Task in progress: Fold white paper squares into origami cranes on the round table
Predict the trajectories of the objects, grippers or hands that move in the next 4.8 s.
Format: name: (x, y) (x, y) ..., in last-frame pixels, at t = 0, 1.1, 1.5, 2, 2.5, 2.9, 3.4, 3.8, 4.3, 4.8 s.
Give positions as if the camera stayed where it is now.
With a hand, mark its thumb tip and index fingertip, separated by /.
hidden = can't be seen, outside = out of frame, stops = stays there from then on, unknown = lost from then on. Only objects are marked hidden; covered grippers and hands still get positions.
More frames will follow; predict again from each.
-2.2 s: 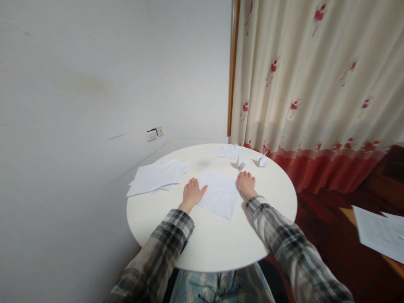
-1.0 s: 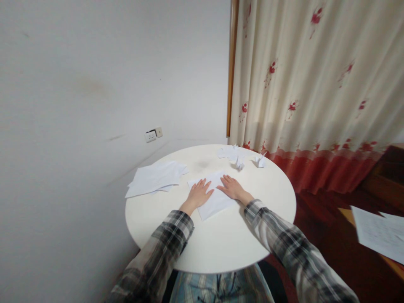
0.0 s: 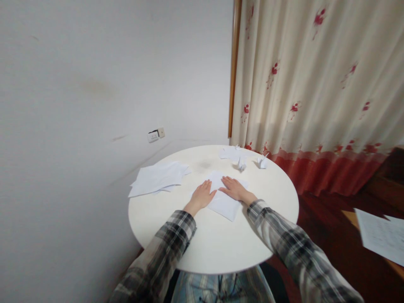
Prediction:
creased white paper square: (222, 194) (224, 199) (226, 199) (220, 193) (221, 193) (219, 194) (215, 187) (159, 165) (153, 175) (154, 175)
left hand: (215, 191)/(212, 183) (216, 191)/(215, 183) (217, 191)/(215, 183) (212, 188)/(207, 181) (208, 187)/(197, 181) (199, 186)/(192, 175) (196, 186)/(198, 181) (150, 179)/(145, 176) (147, 179)/(140, 177) (148, 178)/(147, 178)
right hand: (220, 188)/(221, 180) (218, 190)/(220, 180) (218, 187)/(222, 178) (215, 196)/(216, 184) (231, 195)/(232, 184) (230, 195)/(231, 185) (232, 190)/(233, 182) (233, 189)/(233, 181) (239, 174)/(240, 168) (242, 166)/(242, 164)

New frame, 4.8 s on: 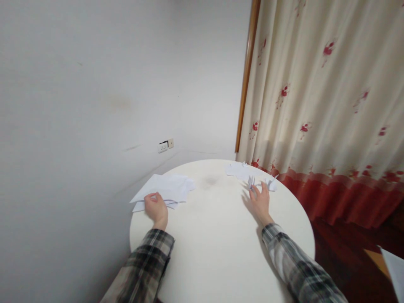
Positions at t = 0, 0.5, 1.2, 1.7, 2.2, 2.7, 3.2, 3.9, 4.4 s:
white origami crane: (251, 184) (246, 187) (219, 197) (220, 202) (221, 204) (219, 211) (218, 216) stops
left hand: (157, 194)/(155, 194) (182, 192)/(183, 188) (212, 195)/(214, 192) (218, 205)/(220, 199) (219, 205)/(220, 206) (212, 201)/(213, 199) stops
right hand: (251, 190)/(251, 186) (246, 191)/(246, 185) (219, 203)/(221, 192) (219, 205)/(225, 189) (220, 205)/(227, 188) (215, 214)/(220, 197) (213, 219)/(215, 202) (214, 215)/(218, 199) (216, 212)/(216, 200)

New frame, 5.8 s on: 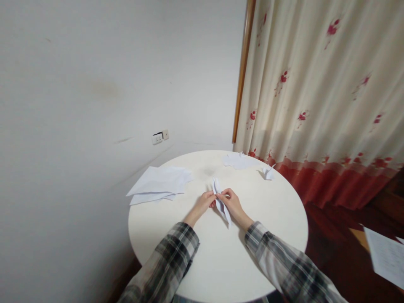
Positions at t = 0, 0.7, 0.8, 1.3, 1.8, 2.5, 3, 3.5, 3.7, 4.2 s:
white origami crane: (220, 201) (220, 200) (220, 200) (218, 197) (218, 195) (225, 189) stops
right hand: (218, 194)/(222, 196) (216, 194)/(222, 195) (216, 194)/(222, 194) (222, 190)/(224, 193) (223, 192)/(224, 192) (231, 189)/(231, 187) (231, 188)/(232, 185) (228, 190)/(229, 185) stops

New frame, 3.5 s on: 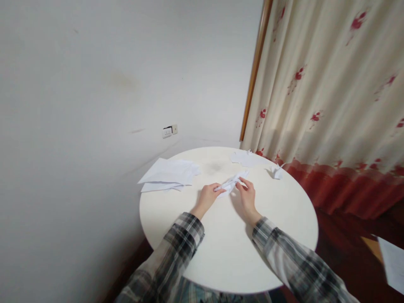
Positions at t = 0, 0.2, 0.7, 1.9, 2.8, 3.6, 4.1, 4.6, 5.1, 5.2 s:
white origami crane: (230, 183) (231, 184) (233, 183) (230, 189) stops
left hand: (225, 190)/(224, 190) (225, 190)/(226, 191) (226, 190)/(224, 191) (229, 189)/(228, 179) (227, 189)/(226, 176) (227, 184)/(224, 185) (230, 188)/(229, 188) stops
right hand: (238, 182)/(239, 179) (237, 183)/(239, 179) (240, 184)/(241, 178) (233, 188)/(234, 183) (230, 190)/(234, 183) (240, 189)/(237, 188) (240, 190)/(235, 187) stops

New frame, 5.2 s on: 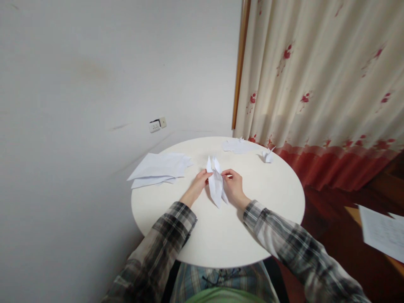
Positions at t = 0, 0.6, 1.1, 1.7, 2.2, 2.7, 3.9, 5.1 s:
white origami crane: (216, 179) (213, 178) (210, 178) (212, 180) (225, 179) (226, 173) (224, 173) (225, 169)
left hand: (214, 174)/(214, 173) (204, 170)/(204, 171) (201, 170)/(200, 174) (203, 173)/(201, 176) (210, 182)/(218, 174) (215, 177)/(215, 178) (217, 181)/(214, 174) (213, 176)/(214, 170)
right hand: (226, 176)/(221, 176) (226, 172)/(227, 168) (222, 176)/(218, 177) (227, 173)/(226, 170) (235, 174)/(233, 174) (232, 173)/(231, 172) (223, 176)/(223, 175) (224, 175)/(223, 173)

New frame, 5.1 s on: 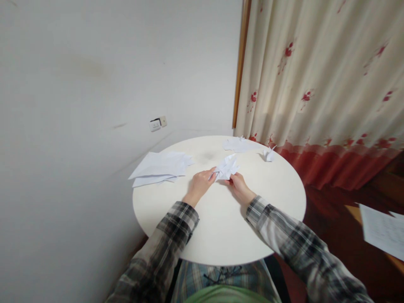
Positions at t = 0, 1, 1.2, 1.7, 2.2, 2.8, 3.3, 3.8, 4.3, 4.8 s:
white origami crane: (227, 167) (216, 166) (218, 166) (222, 167) (220, 168) (221, 165) (221, 161) (218, 161) (219, 171) (218, 170)
left hand: (214, 175)/(216, 169) (205, 170)/(207, 167) (209, 172)/(212, 169) (213, 174)/(216, 173) (211, 170)/(211, 170) (211, 169)/(210, 171) (211, 170)/(212, 168) (205, 171)/(209, 168) (204, 174)/(210, 170) (207, 174)/(209, 163)

